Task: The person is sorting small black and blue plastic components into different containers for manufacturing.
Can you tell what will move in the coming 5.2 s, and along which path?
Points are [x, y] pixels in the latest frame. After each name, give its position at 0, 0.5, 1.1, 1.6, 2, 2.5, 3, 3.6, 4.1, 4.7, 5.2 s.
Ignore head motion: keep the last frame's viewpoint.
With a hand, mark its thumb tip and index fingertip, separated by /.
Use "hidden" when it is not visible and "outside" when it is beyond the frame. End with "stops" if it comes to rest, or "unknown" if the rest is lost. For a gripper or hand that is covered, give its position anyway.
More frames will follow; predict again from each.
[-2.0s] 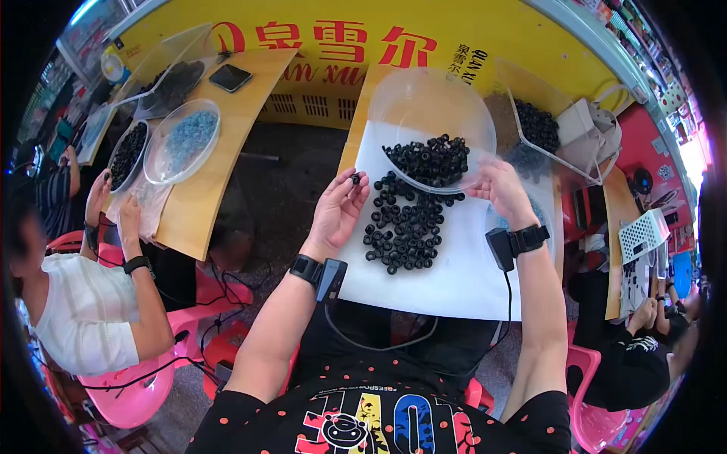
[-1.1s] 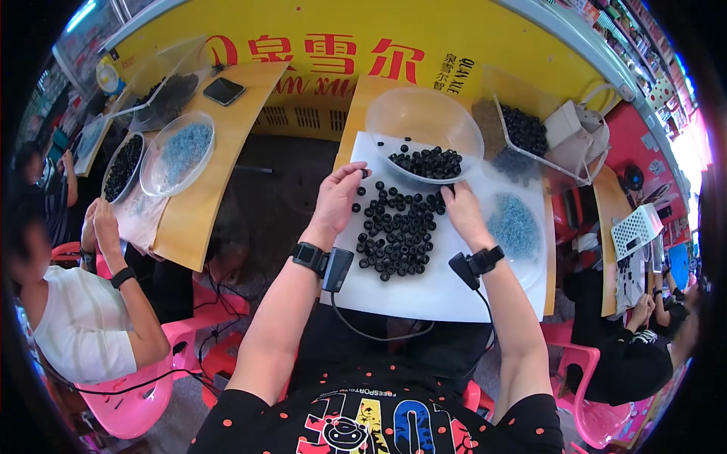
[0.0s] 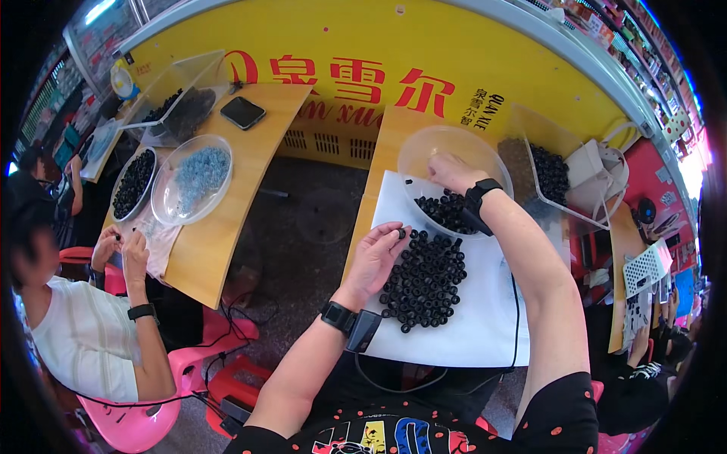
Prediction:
black plastic ring: [401, 233] [403, 232] [402, 233] [400, 232] [385, 244] [439, 296] [454, 307] [461, 315] [463, 322] [465, 328] [465, 341]
small black plastic plug: [409, 182] [409, 182] [407, 181] [419, 176] [459, 250] [460, 315] [474, 328] [488, 334] [481, 341] [475, 344] [475, 353]
left hand: [394, 233]/[398, 226] [397, 233]/[400, 226] [396, 234]/[399, 226] [393, 232]/[398, 224] [374, 247]/[382, 235] [431, 299]/[434, 286] [443, 306]/[447, 294] [453, 316]/[458, 307] [455, 321]/[460, 313] [458, 326]/[463, 317] [459, 338]/[466, 320]
right hand: [435, 177]/[436, 174] [446, 173]/[446, 174] [411, 188]/[412, 186] [423, 186]/[416, 177] [461, 232]/[448, 222] [455, 305]/[453, 292] [468, 318]/[468, 308] [480, 328]/[483, 319] [474, 333]/[478, 324] [467, 339]/[471, 332] [461, 352]/[464, 331]

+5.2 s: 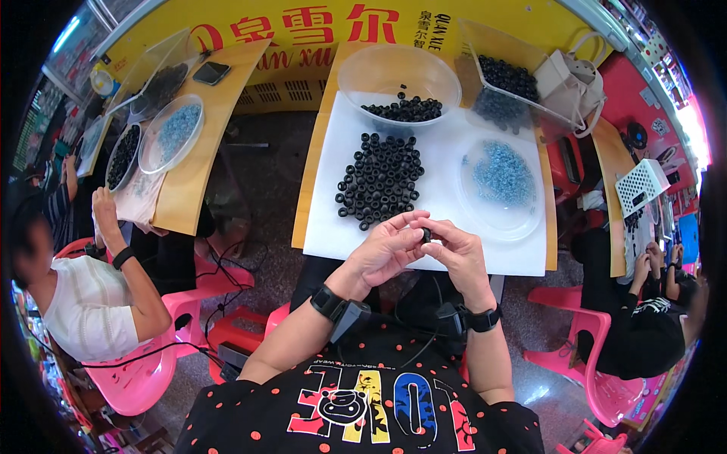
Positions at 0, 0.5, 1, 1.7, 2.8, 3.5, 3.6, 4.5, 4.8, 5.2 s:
black plastic ring: hidden hidden hidden hidden [414, 193] [420, 229] [409, 225] [404, 217] [401, 220] [409, 226]
left hand: [418, 231]/[427, 215] [419, 234]/[434, 221] [372, 155]/[379, 155] [400, 88]/[408, 85] [405, 237]/[406, 230] [413, 219]/[417, 217] [401, 222]/[406, 215] [397, 222]/[404, 206] [395, 221]/[402, 208] [400, 228]/[406, 217]
right hand: [423, 246]/[422, 222] [425, 247]/[422, 229] [517, 106]/[528, 86] [452, 256]/[448, 240] [418, 198]/[418, 191] [430, 232]/[430, 214] [447, 220]/[446, 204] [429, 227]/[428, 218] [428, 228]/[426, 218] [418, 232]/[420, 219]

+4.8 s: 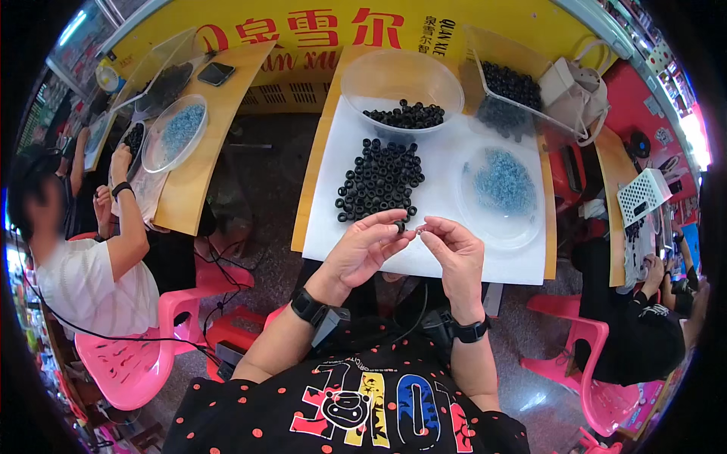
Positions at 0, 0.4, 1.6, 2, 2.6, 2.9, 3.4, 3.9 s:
black plastic ring: [400, 226] [408, 232] [400, 232] [405, 236] [406, 237] [407, 242] [407, 263] [423, 243]
small black plastic plug: hidden hidden [423, 235] [413, 236] [409, 239] [408, 244] [408, 264] [423, 243]
left hand: [394, 227]/[401, 214] [398, 234]/[404, 224] [389, 231]/[397, 227] [393, 233]/[401, 229] [396, 236]/[404, 228] [397, 240]/[404, 231] [400, 262]/[417, 237] [396, 237]/[416, 237]
right hand: [426, 235]/[425, 225] [416, 239]/[418, 225] [430, 237]/[426, 226] [420, 241]/[418, 230] [409, 248]/[411, 240] [409, 251]/[411, 245] [403, 276]/[400, 254] [423, 254]/[418, 238]

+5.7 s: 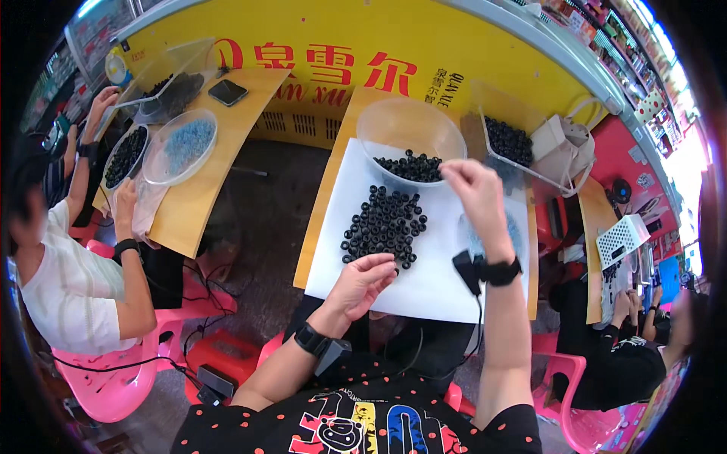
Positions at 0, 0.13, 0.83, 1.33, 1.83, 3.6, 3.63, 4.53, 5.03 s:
black plastic ring: [395, 270] [394, 264] [365, 263] [365, 269] [367, 269] [392, 281] [392, 280] [426, 278] [425, 283]
small black plastic plug: hidden hidden hidden hidden [417, 160] [429, 271] stops
small translucent blue insert: hidden hidden hidden hidden hidden hidden hidden [451, 283] [435, 283]
left hand: [389, 263]/[392, 253] [387, 265]/[392, 255] [357, 262]/[362, 255] [358, 268]/[363, 261] [360, 267]/[365, 261] [385, 282]/[389, 271] [385, 281]/[389, 271] [418, 281]/[426, 270] [429, 291]/[433, 279]
right hand: [442, 180]/[442, 175] [439, 141]/[438, 139] [397, 166]/[391, 165] [402, 177]/[399, 173] [415, 153]/[413, 159] [467, 251]/[471, 246] [467, 251]/[471, 246] [456, 284]/[454, 273] [441, 288]/[440, 279]

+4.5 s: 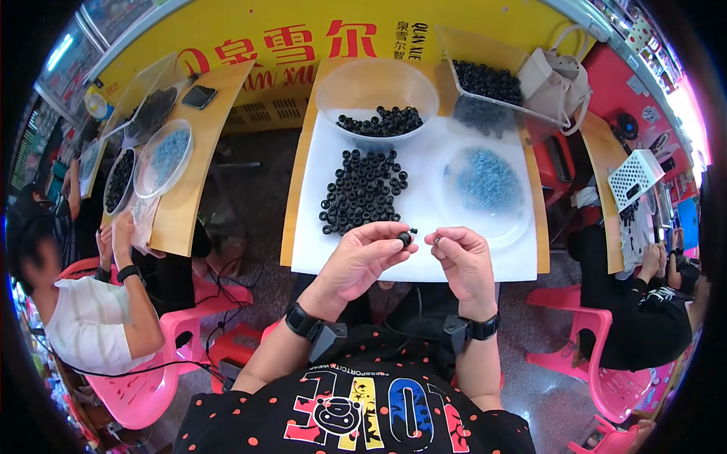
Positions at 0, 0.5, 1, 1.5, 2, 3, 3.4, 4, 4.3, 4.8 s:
black plastic ring: [404, 238] [405, 244] [401, 246] [403, 243] [406, 247] [392, 244] [394, 249] [393, 260] [399, 264] [424, 215]
small black plastic plug: [413, 230] [413, 230] [413, 230] [413, 230] [413, 230] [406, 247] [398, 251] [395, 260] [400, 264] [425, 215]
small translucent blue insert: [436, 241] [419, 243] [411, 240] [417, 245] [410, 245] hidden hidden hidden hidden hidden
left hand: [396, 243]/[404, 230] [410, 253]/[414, 239] [402, 246]/[408, 238] [391, 243]/[404, 231] [397, 249]/[404, 236] [383, 244]/[390, 233] [384, 247]/[390, 238] [384, 258]/[394, 238] [388, 262]/[398, 241] [370, 233]/[403, 239]
right hand: [442, 242]/[439, 230] [426, 248]/[424, 238] [416, 250]/[416, 240] [422, 252]/[424, 243] [414, 256]/[416, 243] [410, 251]/[408, 242] [401, 258]/[403, 251] [392, 270]/[393, 247] [393, 274]/[391, 254] [431, 218]/[426, 203]

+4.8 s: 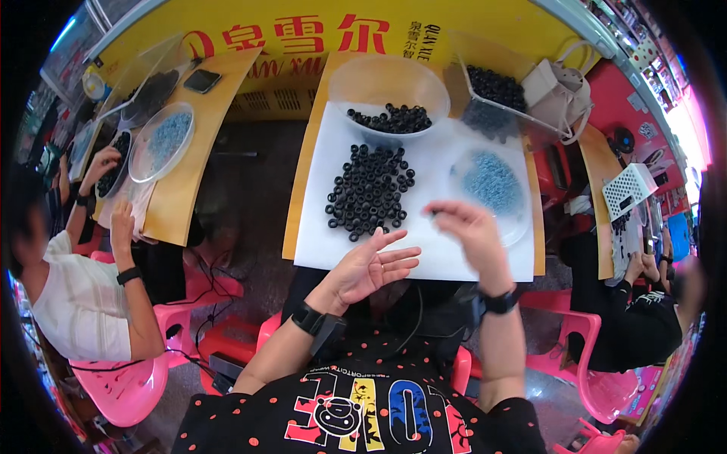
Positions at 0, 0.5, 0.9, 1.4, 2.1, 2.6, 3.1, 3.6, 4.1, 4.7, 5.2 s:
black plastic ring: hidden [402, 215] [404, 229] [391, 239] [328, 227] [330, 228] [354, 234] [362, 236] [383, 238] [429, 230] [429, 238]
small black plastic plug: hidden hidden hidden hidden hidden [382, 106] [417, 212] stops
small translucent blue insert: hidden hidden hidden hidden hidden hidden hidden hidden [471, 189] [442, 229] [436, 236]
left hand: [378, 228]/[408, 236] [372, 240]/[380, 250] [381, 239]/[391, 238] [383, 235]/[396, 230] [318, 226]/[330, 220] [319, 225]/[330, 220] [344, 228]/[355, 225] [352, 231]/[364, 228] [371, 234]/[383, 229] [437, 237]/[439, 221] [430, 241]/[436, 229]
right hand: [441, 216]/[435, 200] [412, 219]/[411, 206] [410, 238]/[407, 222] [456, 119]/[454, 108] [372, 121]/[371, 118] [390, 113]/[390, 111] [419, 216]/[419, 209] [469, 185]/[469, 184] [475, 188]/[473, 187] [451, 227]/[446, 220] [443, 235]/[441, 231]

